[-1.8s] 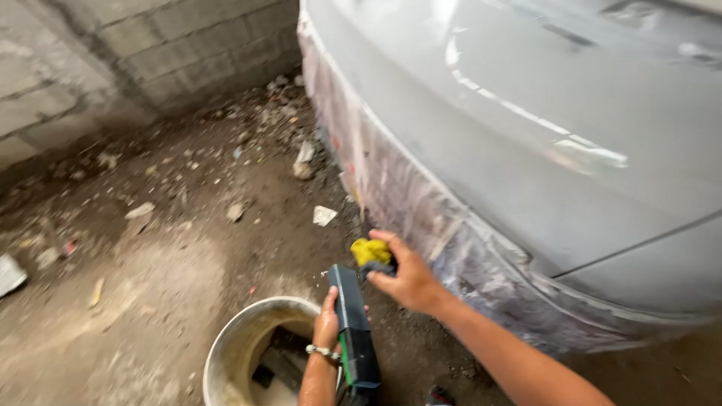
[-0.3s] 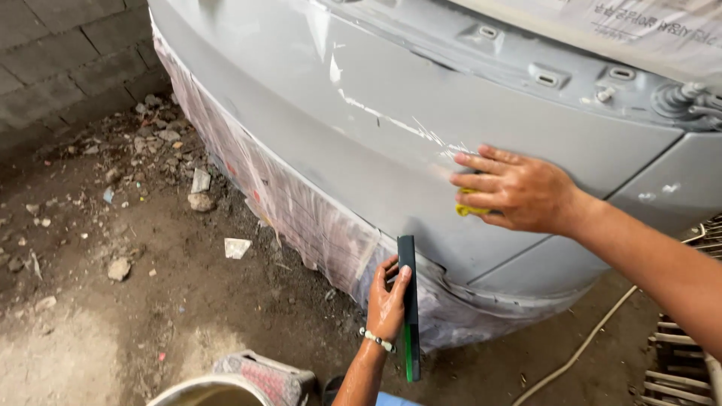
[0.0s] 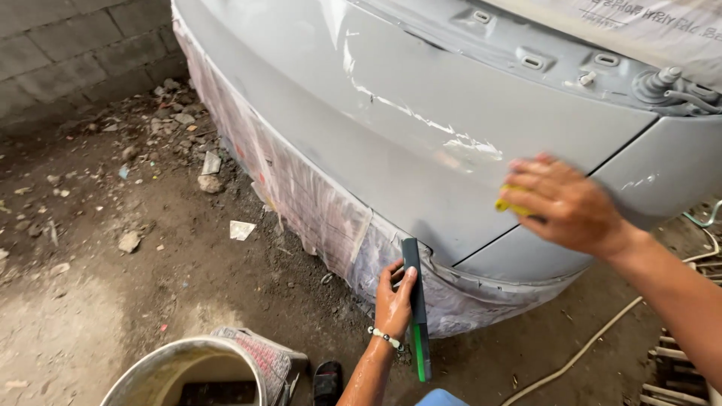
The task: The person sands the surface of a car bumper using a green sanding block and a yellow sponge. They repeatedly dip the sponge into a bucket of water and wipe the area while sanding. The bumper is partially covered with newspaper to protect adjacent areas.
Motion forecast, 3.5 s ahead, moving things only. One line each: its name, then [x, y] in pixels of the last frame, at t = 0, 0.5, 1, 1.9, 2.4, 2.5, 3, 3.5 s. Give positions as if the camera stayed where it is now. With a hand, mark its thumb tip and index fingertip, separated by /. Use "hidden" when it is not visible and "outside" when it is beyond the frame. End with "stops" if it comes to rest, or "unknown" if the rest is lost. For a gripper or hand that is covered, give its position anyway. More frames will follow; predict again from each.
green sanding block: [417, 309] [409, 303] [392, 302] [414, 205] [386, 300] [393, 305] [406, 341] [242, 404]
yellow and dark sponge: [517, 201] [429, 101] [382, 209] [459, 110] [440, 129] [439, 155] [444, 287] [248, 379]
left hand: [411, 271]/[404, 262] [406, 266]/[394, 256] [380, 265]/[374, 260] [393, 175]/[358, 172] [365, 272]/[344, 269] [366, 279]/[348, 276] [378, 315]/[360, 313] [215, 374]/[231, 370]
right hand: [512, 211]/[502, 196] [422, 109]/[425, 71] [387, 212]/[375, 208] [440, 116]/[455, 103] [434, 155]/[432, 143] [441, 190]/[433, 162] [445, 304]/[433, 284] [241, 392]/[243, 371]

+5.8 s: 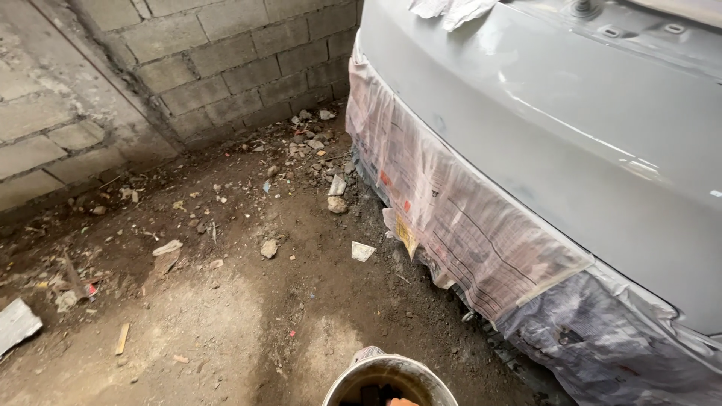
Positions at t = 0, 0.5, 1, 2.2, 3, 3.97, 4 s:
green sanding block: hidden hidden [517, 351] outside [598, 182] [636, 87] [613, 73]
yellow and dark sponge: hidden hidden [528, 253] outside [629, 91] outside outside

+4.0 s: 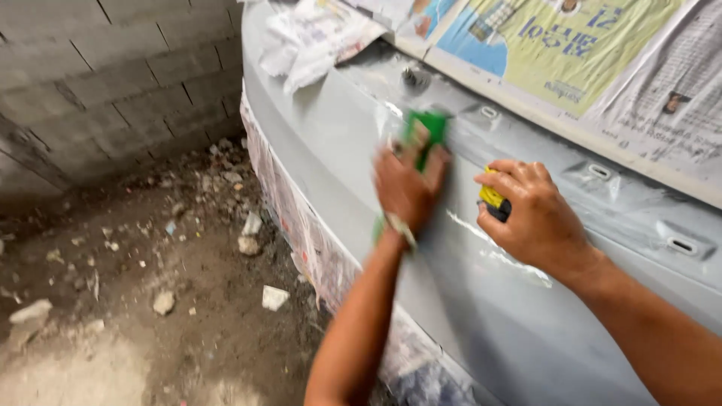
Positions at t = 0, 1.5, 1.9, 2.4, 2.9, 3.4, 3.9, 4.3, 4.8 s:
green sanding block: [413, 175] [381, 243] [388, 261] [412, 304] [407, 312] [397, 298] [441, 328] [435, 316] [410, 287]
yellow and dark sponge: [494, 195] [478, 210] [477, 214] [477, 217] [473, 217] [473, 218] [475, 216] [473, 219] [463, 221]
left hand: [442, 154]/[420, 126] [370, 220]/[351, 219] [376, 235]/[353, 234] [383, 265]/[360, 255] [395, 285]/[360, 268] [391, 277]/[357, 262] [439, 307]/[399, 275] [439, 295]/[402, 263] [419, 275]/[385, 244]
right hand: [484, 209]/[480, 179] [468, 232]/[466, 211] [465, 233]/[464, 211] [462, 237]/[462, 215] [461, 236]/[461, 215] [461, 236]/[461, 216] [463, 238]/[464, 218] [460, 242]/[461, 219] [452, 239]/[452, 216]

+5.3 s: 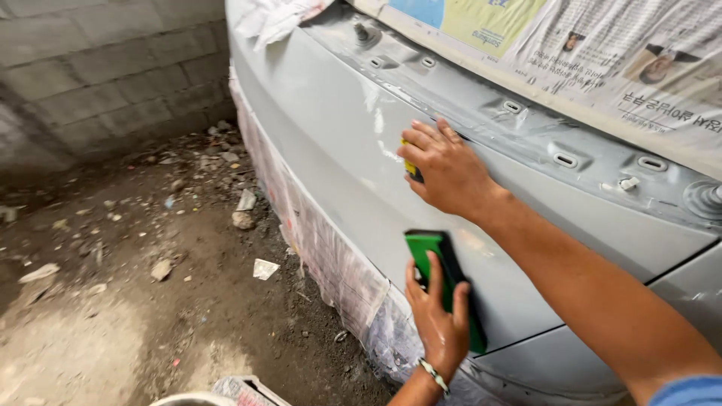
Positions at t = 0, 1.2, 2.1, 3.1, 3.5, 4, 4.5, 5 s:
green sanding block: [446, 291] [604, 297] [577, 273] [564, 262] [564, 262] [475, 219] [613, 288] [655, 292]
yellow and dark sponge: [411, 160] [712, 296] [715, 301] [715, 303] [708, 293] [599, 222] [685, 314] [700, 344]
left hand: [463, 284]/[429, 251] [620, 293]/[631, 247] [606, 289]/[617, 239] [580, 262]/[590, 214] [577, 260]/[590, 215] [509, 220]/[501, 177] [631, 298]/[669, 261] [682, 310]/outside
right hand: [409, 179]/[402, 155] [681, 290]/[719, 268] [686, 296]/outside [686, 296]/[721, 278] [678, 286]/[712, 271] [580, 226]/[599, 198] [673, 309]/[713, 292] [682, 335]/[712, 311]

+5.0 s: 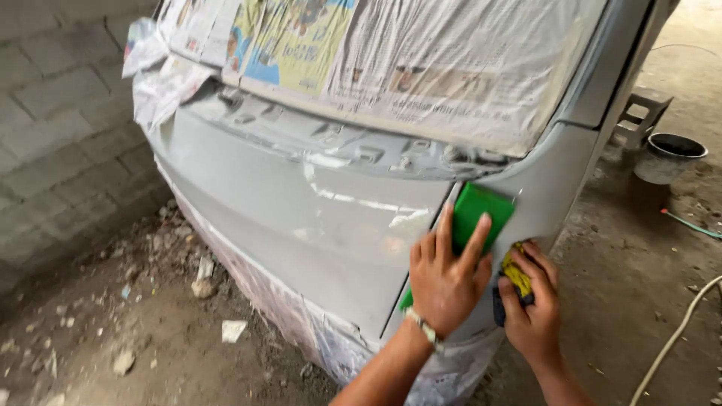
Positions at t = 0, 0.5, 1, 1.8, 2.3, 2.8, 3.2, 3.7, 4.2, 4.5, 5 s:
green sanding block: [458, 248] [421, 273] [318, 220] [229, 169] [188, 137] [179, 138] [172, 141] [166, 136] [168, 132] [167, 133] [189, 145]
yellow and dark sponge: [514, 282] [493, 283] [397, 203] [410, 205] [304, 180] [214, 135] [193, 130] [189, 126] [190, 124] [187, 125] [150, 92]
loose torn newspaper sheet: [168, 90] [168, 90] [168, 90] [168, 90] [168, 90] [168, 90] [168, 90] [165, 38] [198, 22] stops
left hand: [483, 257]/[487, 217] [446, 280]/[436, 250] [332, 217]/[317, 185] [246, 169]/[231, 142] [211, 143]/[199, 122] [195, 146]/[186, 121] [177, 143]/[175, 132] [187, 67]/[169, 40] [198, 68]/[193, 53] [175, 134]/[167, 125] [203, 122]/[192, 108]
right hand: [503, 279]/[515, 253] [483, 276]/[494, 252] [382, 210]/[384, 195] [390, 214]/[390, 198] [298, 189]/[298, 174] [211, 146]/[205, 122] [191, 144]/[179, 118] [188, 137]/[177, 111] [187, 135]/[177, 110] [185, 137]/[176, 110] [140, 93]/[154, 92]

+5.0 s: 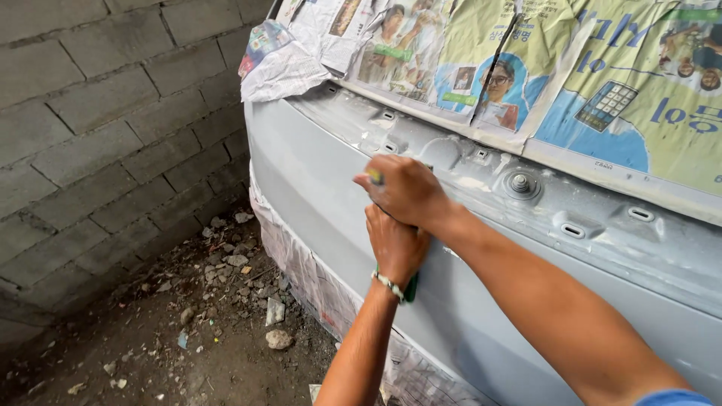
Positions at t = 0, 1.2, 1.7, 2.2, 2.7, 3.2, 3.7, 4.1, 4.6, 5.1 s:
green sanding block: [404, 246] [390, 225] [407, 237] [372, 234] [333, 219] [371, 244] [357, 225] [382, 217] [404, 222] [319, 185]
yellow and dark sponge: [375, 178] [493, 235] [481, 227] [407, 202] [398, 199] [395, 208] [398, 207] [425, 167] [403, 161] [418, 165]
left hand: [427, 212]/[404, 187] [422, 208]/[405, 180] [427, 225]/[404, 196] [393, 218]/[371, 190] [354, 203]/[332, 181] [379, 224]/[358, 198] [366, 204]/[345, 178] [399, 205]/[381, 172] [432, 213]/[422, 187] [340, 167]/[318, 148]
right hand: [361, 181]/[376, 176] [478, 216]/[484, 208] [460, 222]/[465, 209] [393, 204]/[402, 198] [382, 201]/[389, 195] [379, 212]/[389, 203] [383, 210]/[390, 201] [410, 155]/[416, 152] [383, 141]/[392, 147] [408, 133]/[405, 145]

